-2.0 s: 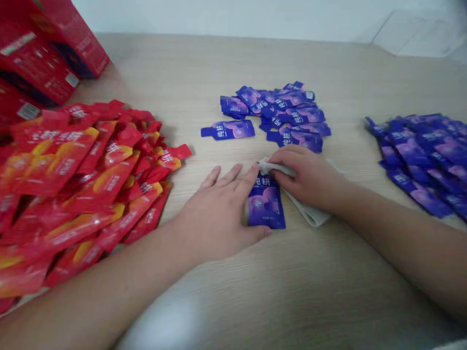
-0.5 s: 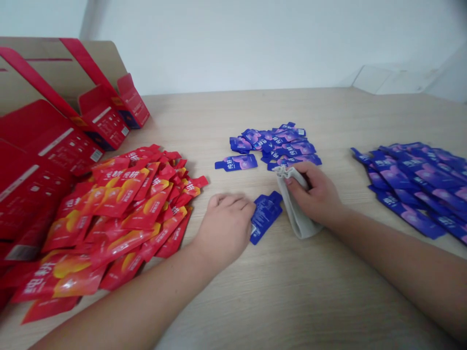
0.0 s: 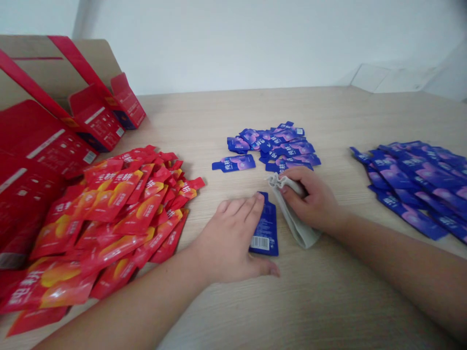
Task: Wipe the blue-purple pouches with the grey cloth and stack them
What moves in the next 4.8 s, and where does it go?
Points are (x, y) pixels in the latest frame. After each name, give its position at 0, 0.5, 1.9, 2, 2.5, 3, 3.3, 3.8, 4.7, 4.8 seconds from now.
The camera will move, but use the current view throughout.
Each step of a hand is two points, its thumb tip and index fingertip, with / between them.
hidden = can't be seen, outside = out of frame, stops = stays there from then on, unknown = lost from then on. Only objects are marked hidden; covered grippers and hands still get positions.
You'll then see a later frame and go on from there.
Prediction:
grey cloth: (296, 217) (309, 249) (307, 246) (306, 237) (301, 231) (305, 228) (301, 234) (300, 235) stops
left hand: (283, 279)/(263, 200) (273, 264)/(261, 197) (270, 261)/(259, 198) (270, 259)/(259, 197) (271, 244)/(254, 194) (273, 253)/(253, 193) (277, 264)/(257, 196) (272, 278)/(262, 203) (270, 260)/(263, 199) (271, 260)/(263, 199)
right hand: (283, 188)/(280, 181) (267, 247)/(256, 246) (269, 234)/(261, 239) (270, 218)/(264, 222) (274, 206)/(267, 202) (269, 202)/(262, 201) (273, 209)/(265, 205) (276, 213)/(268, 206) (276, 237)/(264, 237) (275, 243)/(262, 248)

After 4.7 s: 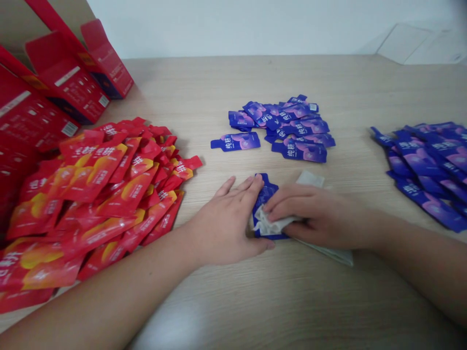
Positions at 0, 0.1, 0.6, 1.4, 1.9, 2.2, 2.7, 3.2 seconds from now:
grey cloth: (306, 224) (306, 221) (309, 209) (312, 207) (312, 223) (307, 207) (311, 223) (311, 208)
left hand: (272, 246)/(267, 182) (273, 246)/(268, 182) (279, 235)/(261, 176) (273, 233)/(252, 177) (274, 236)/(254, 179) (274, 236)/(253, 179) (274, 236)/(255, 179) (274, 232)/(254, 177)
right hand: (281, 224)/(268, 223) (279, 230)/(265, 234) (279, 187)/(272, 182) (278, 180)/(270, 175) (275, 223)/(261, 225) (278, 176)/(271, 172) (276, 223)/(264, 224) (283, 179)/(275, 174)

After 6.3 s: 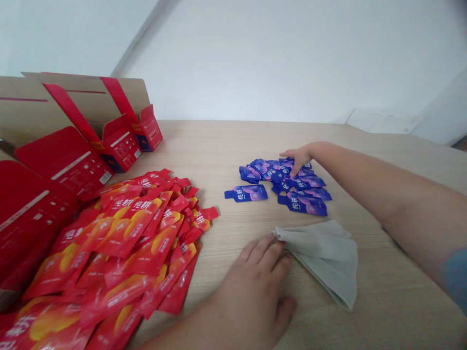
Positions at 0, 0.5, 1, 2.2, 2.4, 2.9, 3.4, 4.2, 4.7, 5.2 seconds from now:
blue-purple pouch: hidden hidden (295, 171) (271, 149) (259, 157) (260, 172) (259, 178) (256, 244) (261, 247) (264, 249)
blue-purple pouch: (247, 193) (247, 193) (247, 193) (247, 193) (247, 193) (247, 193) (247, 193) (244, 194) (244, 181) (243, 183)
blue-purple pouch: (304, 204) (304, 204) (304, 204) (304, 204) (304, 204) (304, 204) (304, 204) (304, 204) (304, 204) (296, 217)
left hand: (294, 307)/(295, 260) (290, 305)/(295, 259) (294, 303)/(295, 260) (295, 301)/(293, 260) (296, 301)/(294, 260) (297, 303)/(294, 260) (296, 277)/(264, 216) (273, 232)/(270, 233) (275, 237)/(276, 239) (277, 242)/(281, 245)
right hand: (291, 176)/(281, 154) (294, 177)/(288, 162) (305, 180)/(297, 168) (280, 170)/(272, 157) (272, 175)/(263, 161) (277, 186)/(265, 177) (264, 197)/(263, 178) (257, 202)/(253, 176) (251, 182)/(251, 168) (288, 222)/(280, 190)

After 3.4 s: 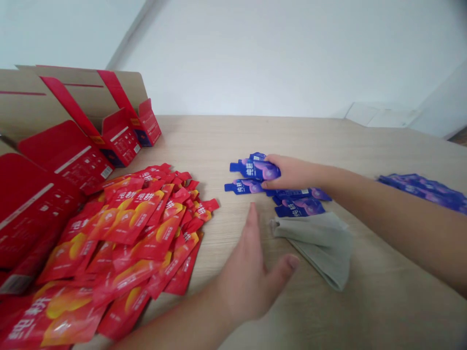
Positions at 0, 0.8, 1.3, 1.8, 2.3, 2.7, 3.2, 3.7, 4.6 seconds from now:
grey cloth: (321, 242) (321, 242) (321, 242) (321, 242) (321, 242) (318, 237) (301, 284) (292, 236) (296, 231)
blue-purple pouch: (257, 170) (255, 231) (259, 234) (262, 236) (268, 254) (273, 258) (268, 234) (269, 246) (269, 251)
blue-purple pouch: (318, 194) hidden hidden (322, 191) (313, 184) (309, 184) stops
blue-purple pouch: (245, 187) (243, 187) (243, 174) stops
blue-purple pouch: (301, 208) (301, 208) (301, 208) (292, 206) (276, 187) stops
left hand: (292, 259)/(262, 205) (270, 219)/(268, 221) (272, 224)/(273, 227) (274, 228)/(278, 232) (269, 242)/(248, 201) (302, 293)/(266, 222) (283, 286)/(267, 210) (289, 282)/(260, 207) (284, 297)/(260, 217)
right hand: (262, 188)/(261, 170) (255, 194)/(251, 169) (249, 175)/(249, 162) (286, 212)/(278, 182) (274, 198)/(270, 171) (303, 234)/(290, 220) (272, 282)/(266, 270) (275, 222)/(271, 217) (274, 218)/(271, 206)

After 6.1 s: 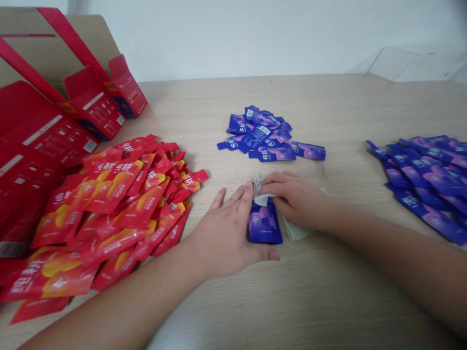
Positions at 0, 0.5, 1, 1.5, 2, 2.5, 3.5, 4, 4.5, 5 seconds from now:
grey cloth: (288, 212) (289, 206) (291, 219) (299, 246) (294, 225) (298, 244) (299, 235) (304, 221) (301, 213) (306, 223)
blue-purple pouch: (263, 218) (263, 216) (263, 216) (261, 206) (263, 215) (262, 203) (265, 209) (267, 216) (268, 215) (247, 180)
left hand: (280, 251)/(255, 186) (273, 238)/(253, 188) (273, 238)/(255, 183) (273, 251)/(257, 188) (274, 243)/(257, 185) (272, 245)/(256, 184) (272, 245)/(260, 185) (272, 243)/(259, 185) (272, 244)/(261, 187) (238, 191)/(250, 176)
right hand: (272, 197)/(258, 200) (274, 192)/(268, 178) (269, 205)/(260, 206) (270, 236)/(263, 244) (269, 204)/(260, 203) (271, 235)/(264, 237) (269, 226)/(261, 227) (275, 210)/(267, 205) (272, 192)/(269, 190) (274, 205)/(266, 193)

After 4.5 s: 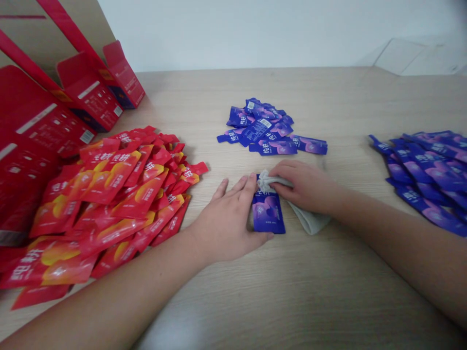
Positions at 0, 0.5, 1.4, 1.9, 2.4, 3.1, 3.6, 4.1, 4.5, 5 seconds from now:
grey cloth: (301, 206) (305, 216) (308, 230) (307, 231) (307, 231) (307, 231) (307, 231) (300, 208) (288, 229) (292, 244)
blue-purple pouch: (267, 208) (247, 172) outside (451, 151) (446, 156) hidden hidden hidden hidden hidden
blue-purple pouch: (311, 145) (311, 145) (311, 145) (311, 145) (311, 145) (314, 144) (265, 213) (245, 203) (257, 219) (259, 211)
left hand: (271, 236)/(261, 180) (238, 182)/(250, 168) (275, 245)/(291, 220) (276, 245)/(290, 220) (276, 245)/(291, 219) (279, 240)/(290, 220) (267, 189)/(259, 195) (243, 183)/(233, 192) (264, 219)/(247, 170) (276, 250)/(269, 189)
right hand: (272, 185)/(269, 183) (273, 197)/(266, 186) (451, 155)/outside outside (450, 153)/(455, 156) (307, 146)/(312, 140) (269, 223)/(260, 208) (292, 194)/(281, 185) (287, 219)/(268, 210) (271, 226)/(255, 214)

